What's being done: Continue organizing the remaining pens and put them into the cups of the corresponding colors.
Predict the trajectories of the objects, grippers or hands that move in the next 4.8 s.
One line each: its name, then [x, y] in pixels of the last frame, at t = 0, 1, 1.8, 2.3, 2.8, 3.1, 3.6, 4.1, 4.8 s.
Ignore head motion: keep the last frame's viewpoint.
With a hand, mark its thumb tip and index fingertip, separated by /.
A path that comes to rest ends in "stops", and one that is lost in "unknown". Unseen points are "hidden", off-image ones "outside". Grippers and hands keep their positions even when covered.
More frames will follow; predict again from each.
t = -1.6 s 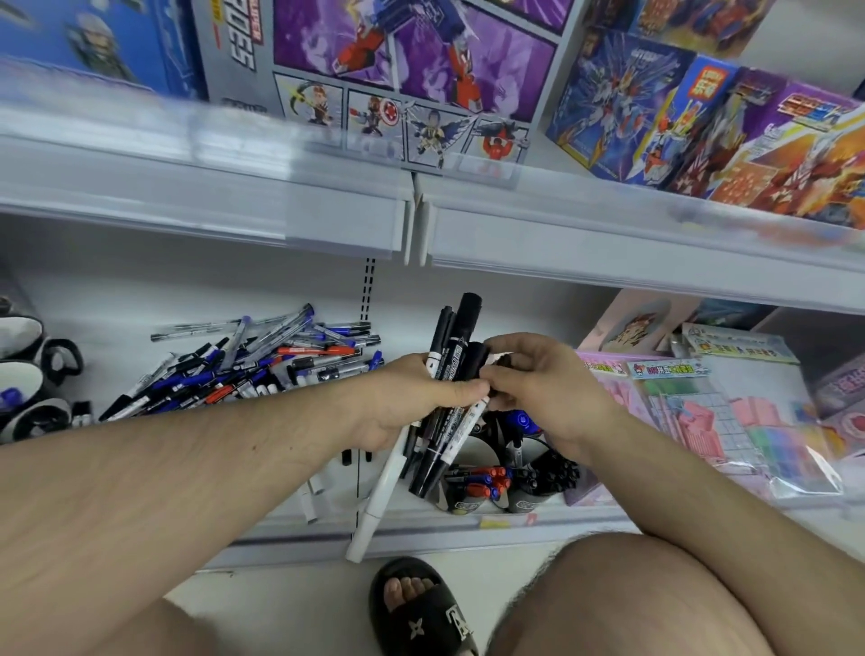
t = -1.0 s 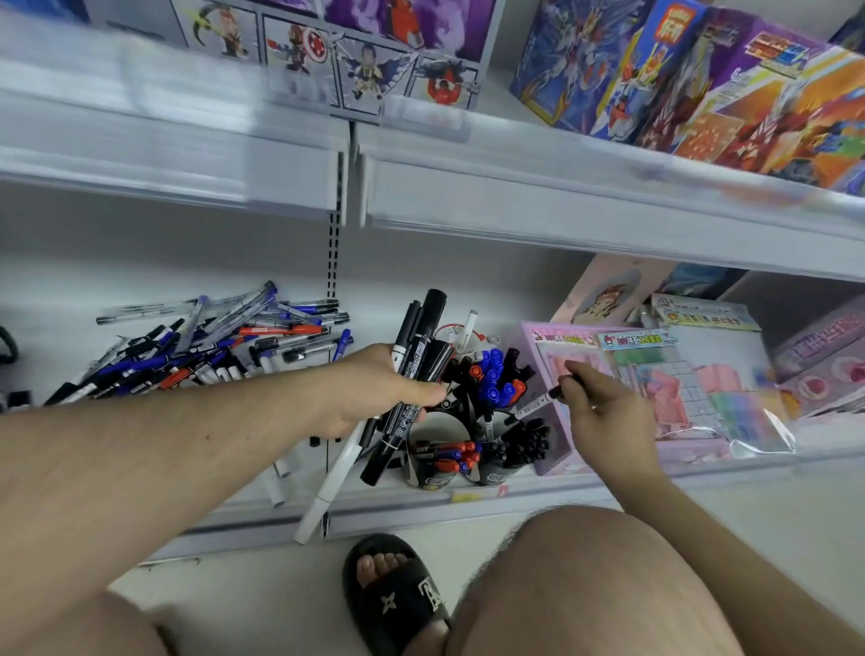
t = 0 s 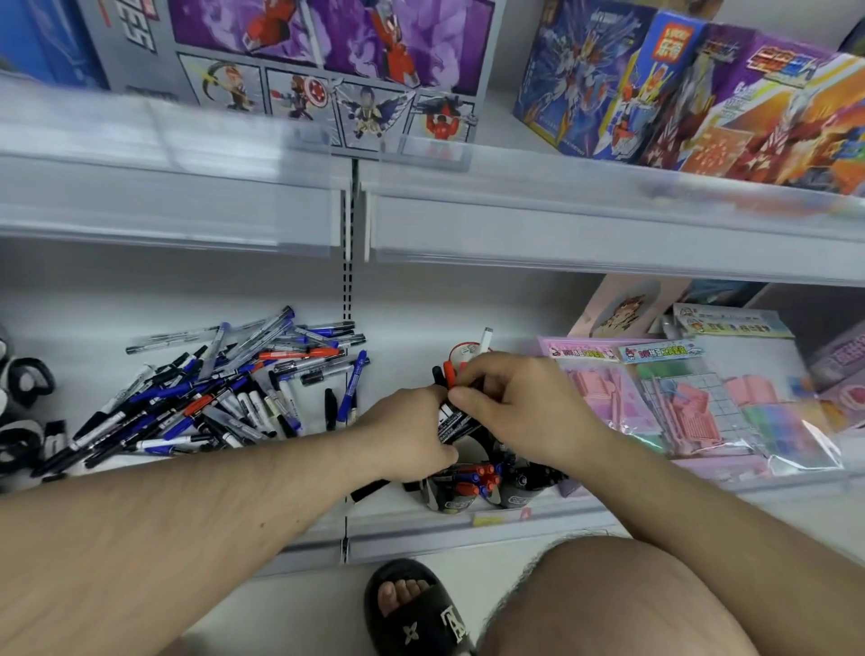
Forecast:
slim white marker with black caps: [459, 391] [539, 403] [518, 406] [565, 429] [559, 453] hidden hidden hidden hidden
slim white marker with black caps: hidden [415, 375] [455, 364] [545, 403] [553, 441] hidden hidden hidden hidden
bunch of thick black markers: [446, 422] [417, 379] [418, 404] [410, 392] [412, 394] [419, 394] [432, 398] [450, 410] [578, 374]
long white marker: [365, 494] [384, 481] [338, 496] [361, 488] [361, 488] [368, 484] [368, 486] [341, 480] hidden
left hand: [463, 441]/[459, 395] [443, 374]/[463, 375] [441, 413]/[455, 413] [436, 398]/[448, 383] [437, 397]/[451, 380] [443, 398]/[459, 378] [450, 420]/[473, 396] [462, 436]/[467, 442] [445, 398]/[455, 381]
right hand: [453, 388]/[454, 387] [525, 362]/[545, 356] [479, 321]/[482, 326] [585, 382]/[587, 373] [592, 420]/[585, 418] [536, 421]/[533, 425] [488, 361]/[496, 334] [503, 376]/[476, 341] [603, 351]/[597, 347]

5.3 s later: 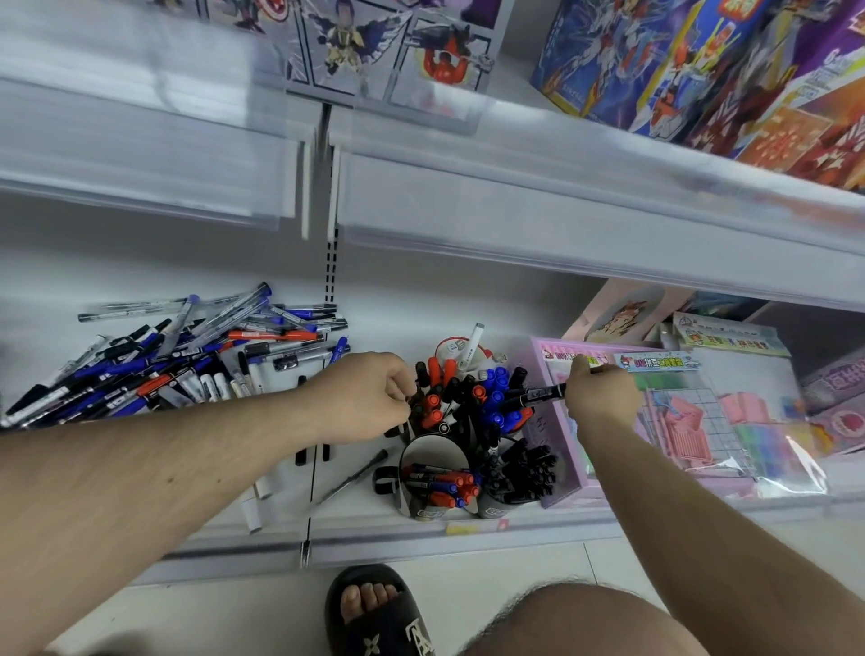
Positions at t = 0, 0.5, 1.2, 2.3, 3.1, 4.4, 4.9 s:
bunch of thick black markers: [554, 391] [535, 375] [539, 381] hidden hidden hidden hidden
long white marker: hidden [329, 437] [340, 438] [343, 441] [347, 434] [477, 338] hidden
left hand: [405, 403]/[420, 391] [389, 320]/[406, 353] [404, 334]/[417, 357] [407, 331]/[424, 360] [398, 317]/[422, 355] [390, 322]/[400, 337] [360, 324]/[377, 350]
right hand: [585, 355]/[576, 389] [568, 331]/[564, 347] [579, 337]/[572, 352] [504, 370]/[515, 360] [472, 400]/[496, 359] [491, 307]/[495, 294] [429, 339]/[457, 319]

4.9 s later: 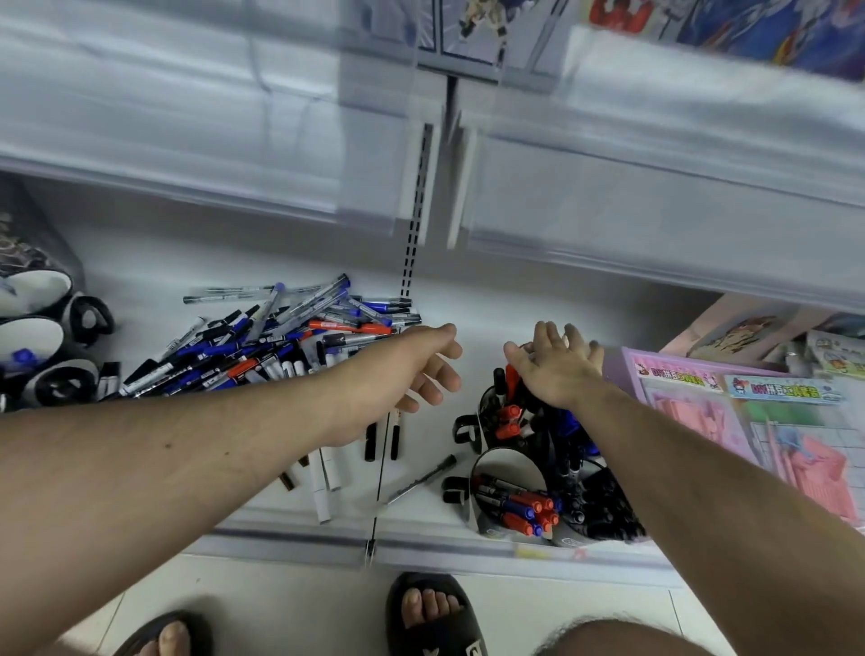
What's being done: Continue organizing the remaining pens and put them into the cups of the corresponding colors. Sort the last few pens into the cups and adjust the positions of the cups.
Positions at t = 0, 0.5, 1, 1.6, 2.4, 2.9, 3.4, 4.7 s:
pair of long white markers: [320, 480] [320, 480] [320, 480] [320, 480] [355, 460] [339, 419] [187, 457] [80, 431]
slim black marker: [372, 436] [372, 436] [372, 436] [372, 436] [349, 410] [319, 375] [229, 335] [151, 327]
clear pen with black cap: [416, 483] [416, 483] [416, 483] hidden hidden [415, 487] [349, 505] [217, 307]
left hand: [443, 326]/[458, 356] [270, 389]/[274, 393] [222, 397]/[227, 396] [209, 402]/[213, 393] [227, 414]/[238, 407] [233, 403]/[244, 407] [270, 329]/[280, 343] [182, 328]/[204, 331]
right hand: [510, 344]/[540, 323] [384, 416]/[393, 404] [355, 395]/[417, 402] [281, 468]/[368, 395] [342, 438]/[352, 431] [331, 423]/[328, 417] [196, 465]/[202, 409] [194, 367]/[196, 376]

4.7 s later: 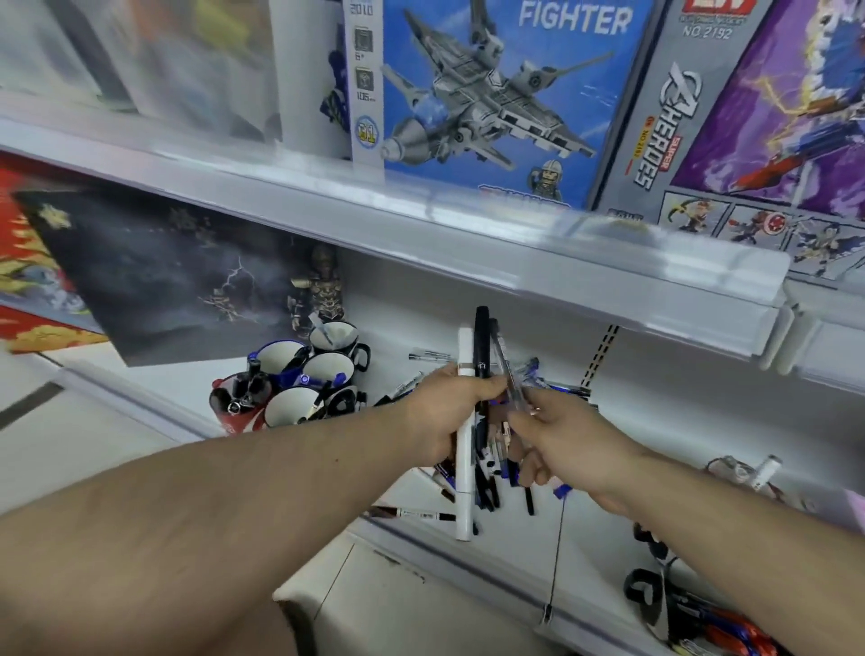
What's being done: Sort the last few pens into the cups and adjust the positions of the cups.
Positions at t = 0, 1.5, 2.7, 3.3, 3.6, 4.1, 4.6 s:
pair of long white markers: [465, 433] [221, 389] [182, 410] [276, 402] [397, 411] [592, 430] [771, 465]
slim black marker: [482, 379] [172, 317] [224, 344] hidden hidden hidden hidden
clear pen with black cap: [508, 372] [301, 313] [327, 320] hidden hidden hidden hidden
left hand: [508, 383]/[509, 387] [277, 371]/[288, 370] [239, 390]/[246, 387] [364, 384]/[370, 378] [484, 417]/[463, 353] [596, 475]/[601, 422] [696, 505]/[673, 404]
right hand: [510, 410]/[504, 416] [305, 291]/[298, 317] [287, 350]/[292, 357] [321, 346]/[322, 352] [422, 383]/[426, 381] [585, 438]/[580, 413] [787, 444]/[780, 444]

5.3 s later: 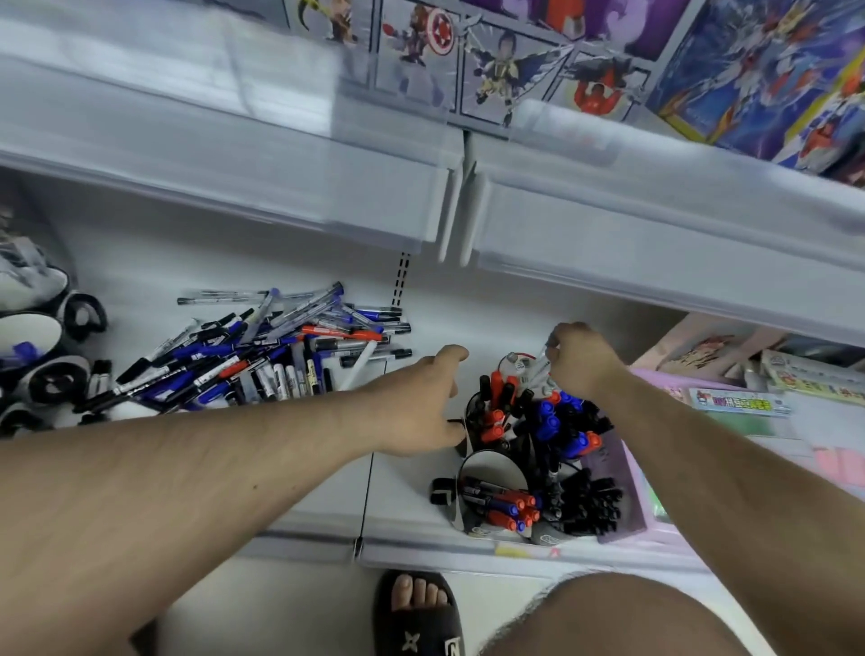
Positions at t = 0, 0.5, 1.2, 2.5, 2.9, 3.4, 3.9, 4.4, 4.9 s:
bunch of black, blue and white pens: hidden hidden hidden [27, 383] [27, 383] [27, 383] [60, 394] [51, 416] hidden
left hand: [469, 428]/[467, 345] [424, 429]/[426, 353] [272, 395]/[285, 332] [156, 416]/[174, 371] [170, 425]/[189, 380] [178, 430]/[197, 390] [187, 434]/[202, 397] [193, 437]/[209, 398] [236, 424]/[235, 416]
right hand: [559, 351]/[555, 349] [499, 355]/[521, 333] [366, 407]/[385, 406] [331, 367]/[359, 379] [254, 377]/[345, 374] [287, 404]/[339, 383] [289, 413]/[339, 381] [323, 441]/[334, 412] [236, 410]/[229, 393]

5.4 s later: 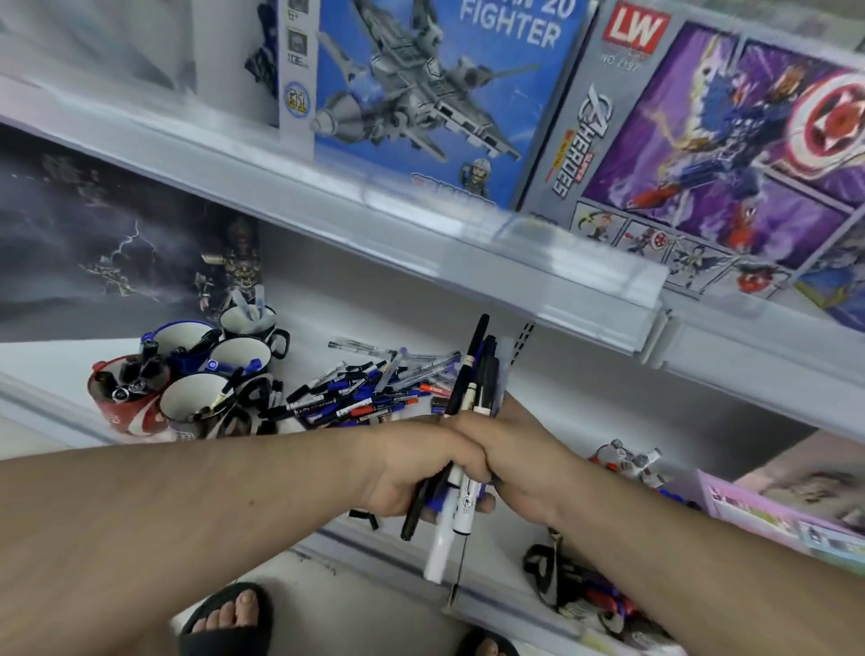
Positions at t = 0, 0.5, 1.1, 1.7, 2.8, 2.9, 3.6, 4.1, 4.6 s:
bunch of black, blue and white pens: [457, 440] [457, 452] [640, 498] hidden [814, 507] [855, 527] hidden [290, 447] [79, 322]
thick white marker with black cap: [476, 453] [465, 443] [540, 451] [726, 498] hidden hidden hidden hidden hidden
clear pen with blue cap: hidden hidden [506, 443] [571, 479] [546, 485] [559, 475] [587, 452] [448, 376] [323, 323]
left hand: [480, 486]/[500, 473] [491, 445]/[485, 454] [517, 473]/[512, 480] [580, 514]/[568, 514] [537, 517]/[547, 510] [544, 520]/[556, 510] [504, 512]/[543, 506] [354, 464]/[378, 445] [192, 379]/[219, 357]
right hand: [446, 428]/[427, 415] [449, 415]/[432, 417] [533, 418]/[566, 385] [774, 488]/[788, 482] [611, 475]/[600, 455] [613, 492]/[595, 446] [638, 424]/[623, 404] [497, 372]/[491, 365] [363, 317]/[358, 304]

